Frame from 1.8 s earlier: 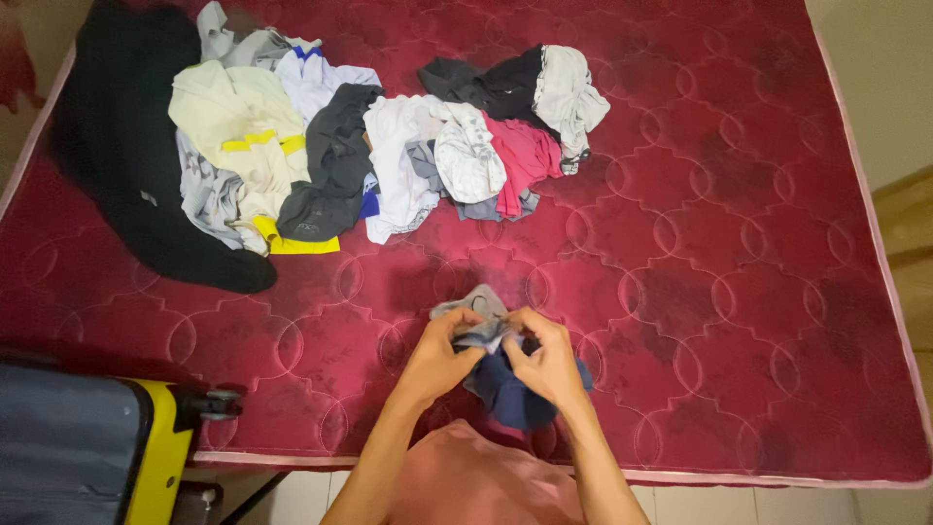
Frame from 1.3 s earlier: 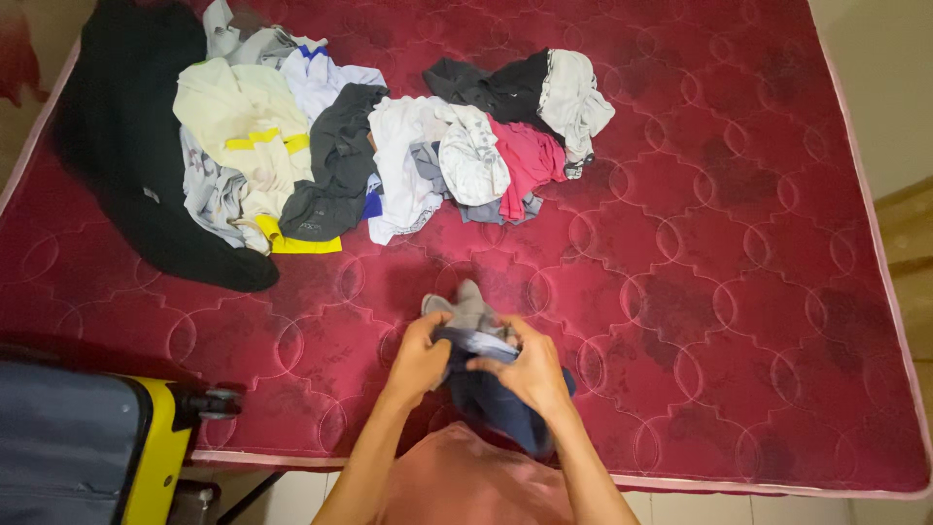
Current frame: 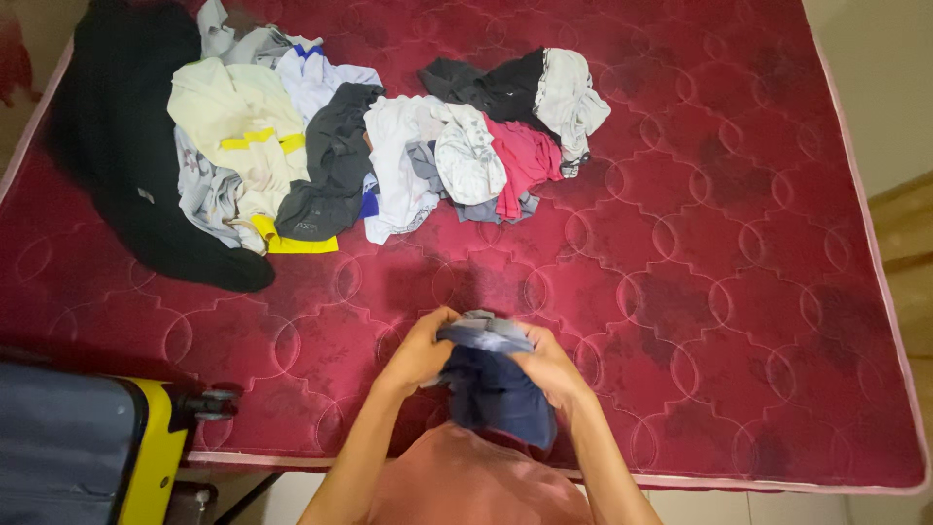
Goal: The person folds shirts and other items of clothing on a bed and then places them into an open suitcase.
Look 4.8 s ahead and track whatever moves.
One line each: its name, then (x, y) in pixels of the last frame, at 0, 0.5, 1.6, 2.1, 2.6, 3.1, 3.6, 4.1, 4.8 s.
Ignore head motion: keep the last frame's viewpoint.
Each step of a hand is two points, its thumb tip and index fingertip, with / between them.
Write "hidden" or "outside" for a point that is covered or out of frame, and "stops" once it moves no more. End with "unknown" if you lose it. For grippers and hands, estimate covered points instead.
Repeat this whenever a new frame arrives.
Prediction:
navy blue T-shirt with striped pocket: (493, 379) (494, 380) (488, 361) (492, 370) (492, 381) (486, 367) (493, 382) (503, 342) (467, 350)
left hand: (448, 349)/(464, 328) (479, 368)/(484, 349) (464, 316)/(476, 325) (484, 351)/(479, 318) (480, 339)/(469, 331) (411, 317)/(407, 301) (484, 321)/(489, 305) (442, 357)/(432, 326) (449, 303)/(469, 310)
right hand: (497, 350)/(487, 335) (511, 343)/(494, 326) (532, 309)/(508, 316) (519, 324)/(510, 314) (500, 341)/(501, 324) (556, 328)/(544, 323) (474, 344)/(482, 304) (554, 292)/(557, 286) (478, 359)/(493, 330)

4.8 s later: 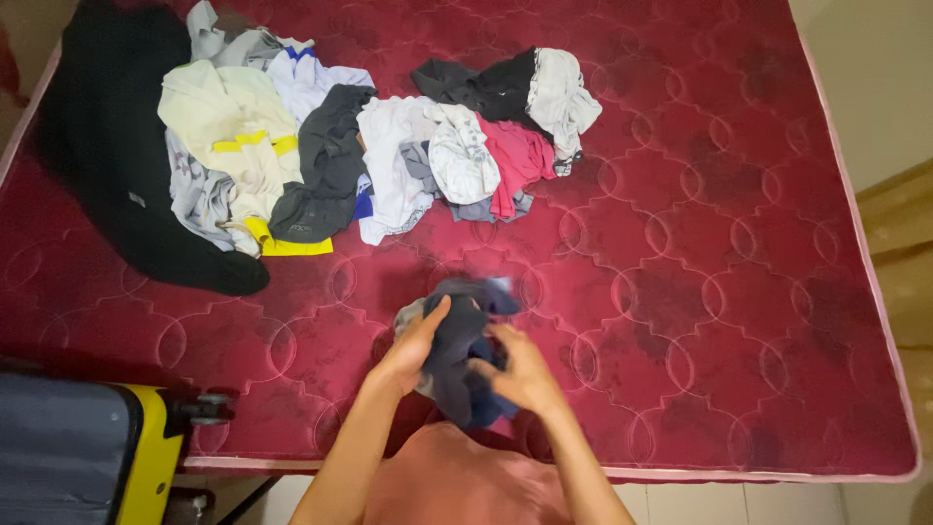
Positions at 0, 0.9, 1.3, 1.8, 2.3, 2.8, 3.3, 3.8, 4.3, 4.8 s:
navy blue T-shirt with striped pocket: (464, 350) (455, 329) (461, 330) (458, 341) stops
left hand: (445, 303)/(464, 310) (376, 294)/(351, 288) (440, 333)/(447, 312) (372, 308)/(367, 305) (449, 336)/(448, 330) (455, 309)/(448, 313) (435, 280)/(442, 285) (472, 340)/(473, 301) (449, 303)/(445, 289) (471, 302)/(470, 285)
right hand: (474, 359)/(489, 330) (544, 320)/(551, 311) (474, 346)/(475, 330) (517, 399)/(512, 388) (496, 339)/(483, 321) (492, 303)/(489, 298) (465, 383)/(469, 313) (497, 309)/(491, 301) (529, 309)/(523, 294) (498, 317)/(518, 280)

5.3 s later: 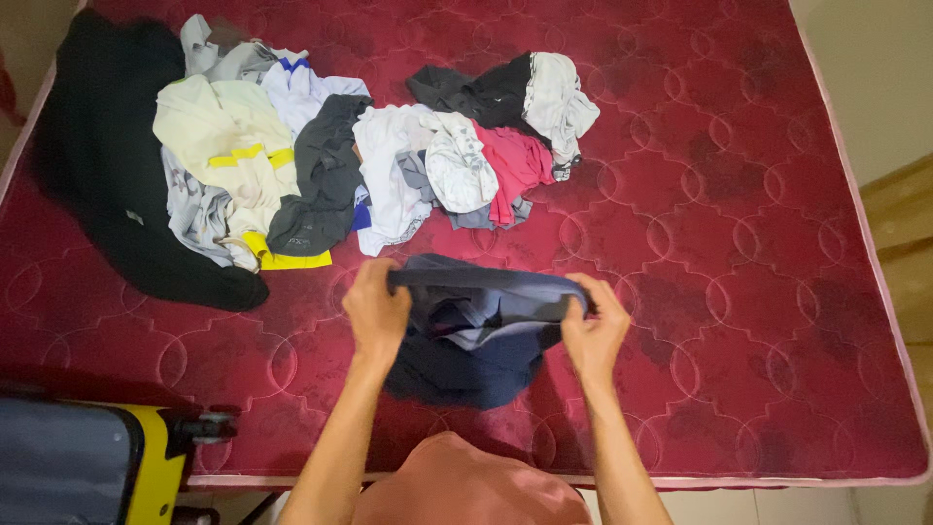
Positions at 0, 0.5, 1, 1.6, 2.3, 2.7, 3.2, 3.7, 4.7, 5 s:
navy blue T-shirt with striped pocket: (469, 330) (469, 331) (462, 333) (466, 326) (467, 321) (474, 316) (477, 314) (478, 313) (458, 247) (457, 265)
left hand: (393, 283)/(393, 264) (411, 277)/(411, 274) (454, 280)/(450, 268) (462, 305)/(464, 309) (462, 358)/(463, 318) (455, 330)/(457, 316) (430, 303)/(428, 294) (465, 324)/(446, 304) (196, 201)/(159, 174) (268, 232)/(266, 209)
right hand: (577, 300)/(571, 276) (567, 302)/(579, 295) (454, 329)/(454, 318) (505, 295)/(522, 267) (508, 319)/(512, 322) (573, 272)/(573, 268) (539, 313)/(543, 296) (574, 287)/(578, 272) (747, 243)/(767, 250) (677, 258)/(683, 259)

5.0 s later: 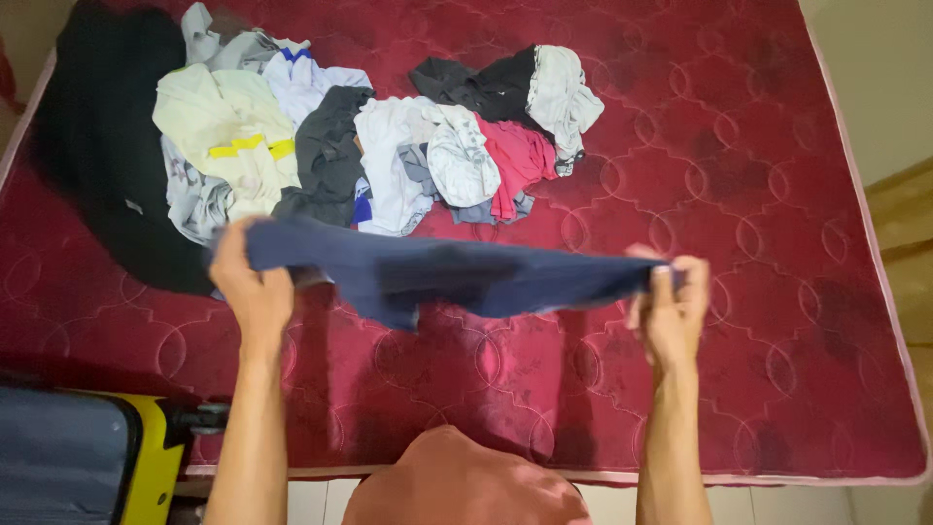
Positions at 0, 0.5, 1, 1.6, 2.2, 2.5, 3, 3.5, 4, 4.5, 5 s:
navy blue T-shirt with striped pocket: (452, 274) (441, 325) (432, 226) (460, 256) (454, 292) (455, 291) (463, 346) (464, 333) (466, 288) (462, 263) (465, 257)
left hand: (269, 239)/(268, 216) (295, 378)/(287, 366) (243, 170)/(233, 145) (316, 325)/(319, 301) (293, 325)/(295, 319) (313, 380)/(328, 353) (287, 344)/(300, 320) (320, 283)/(314, 267) (355, 200)/(341, 189) (354, 340)/(335, 342) (328, 329)/(330, 334)
right hand: (663, 271)/(669, 272) (603, 344)/(595, 349) (673, 225)/(657, 226) (655, 297)/(653, 306) (598, 360)/(598, 355) (635, 332)/(631, 322) (679, 296)/(665, 297) (637, 279)/(648, 280) (618, 246)/(636, 232) (564, 361)/(572, 367) (624, 336)/(618, 335)

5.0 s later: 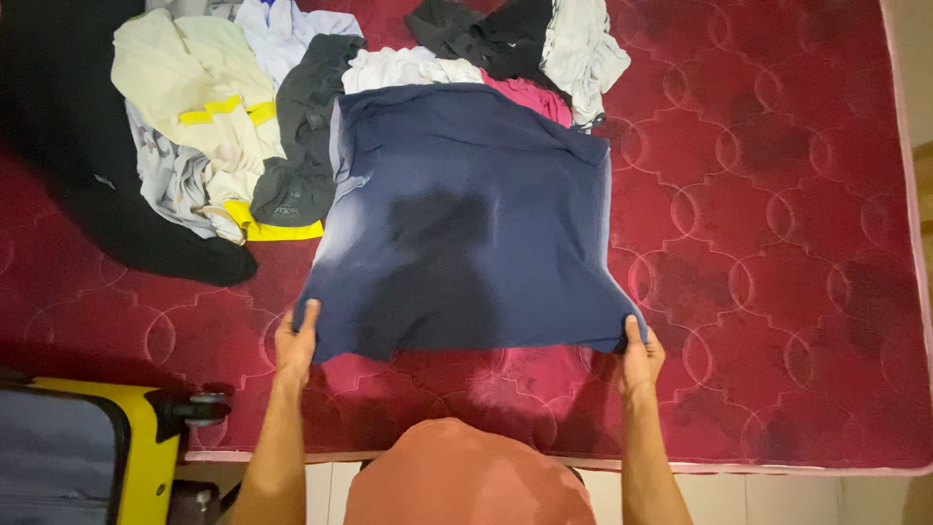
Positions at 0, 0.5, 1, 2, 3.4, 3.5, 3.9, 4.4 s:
navy blue T-shirt with striped pocket: (466, 227) (476, 224) (480, 234) (479, 239) (446, 210) (443, 206) (444, 214) (446, 202)
left hand: (316, 304)/(319, 307) (307, 323)/(317, 324) (342, 362)/(323, 365) (334, 331)/(303, 321) (317, 132)/(305, 127) (308, 122)/(313, 120) (295, 90)/(315, 89) (335, 76)/(295, 68)
right hand: (634, 317)/(626, 314) (611, 342)/(607, 350) (630, 356)/(631, 365) (625, 332)/(639, 336) (577, 114)/(589, 105) (545, 86)/(552, 85) (459, 100)/(515, 81) (500, 120)/(530, 52)

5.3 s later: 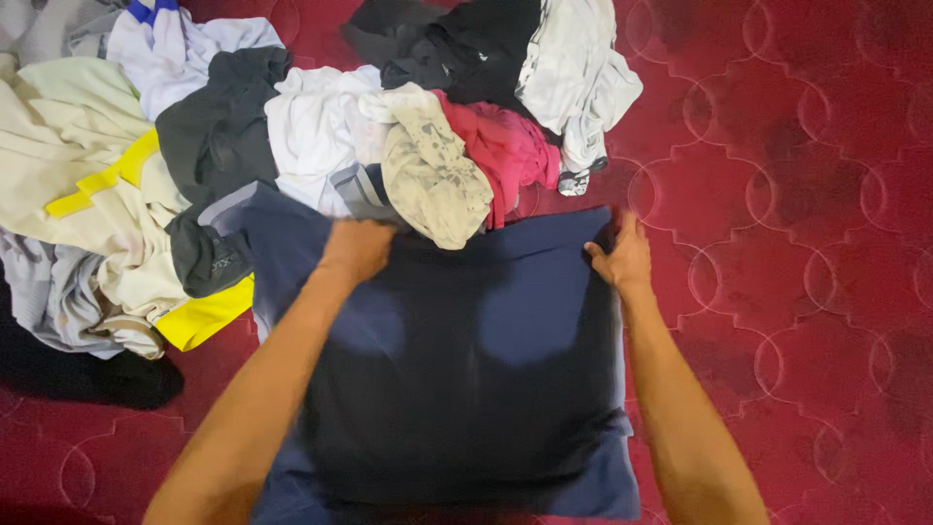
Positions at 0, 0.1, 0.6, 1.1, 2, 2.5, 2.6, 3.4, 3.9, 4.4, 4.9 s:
navy blue T-shirt with striped pocket: (449, 365) (448, 361) (447, 378) (453, 379) (461, 396) (465, 396) (465, 405) (453, 425) (440, 407) (420, 384) (427, 369)
left hand: (383, 243)/(385, 238) (367, 233)/(369, 227) (336, 427)/(308, 401) (309, 511)/(264, 517) outside outside (290, 515)/(259, 507) (264, 510)/(229, 489) (429, 425)/(424, 384) (332, 309)/(305, 277) (389, 259)/(376, 225)
right hand: (587, 246)/(619, 213) (586, 251)/(623, 232) (628, 383)/(635, 395) (629, 492)/(643, 493) (672, 524)/outside outside (650, 524)/(675, 519) (596, 497)/(618, 465) (414, 425)/(412, 383) (513, 274)/(535, 245) (514, 243)/(525, 212)

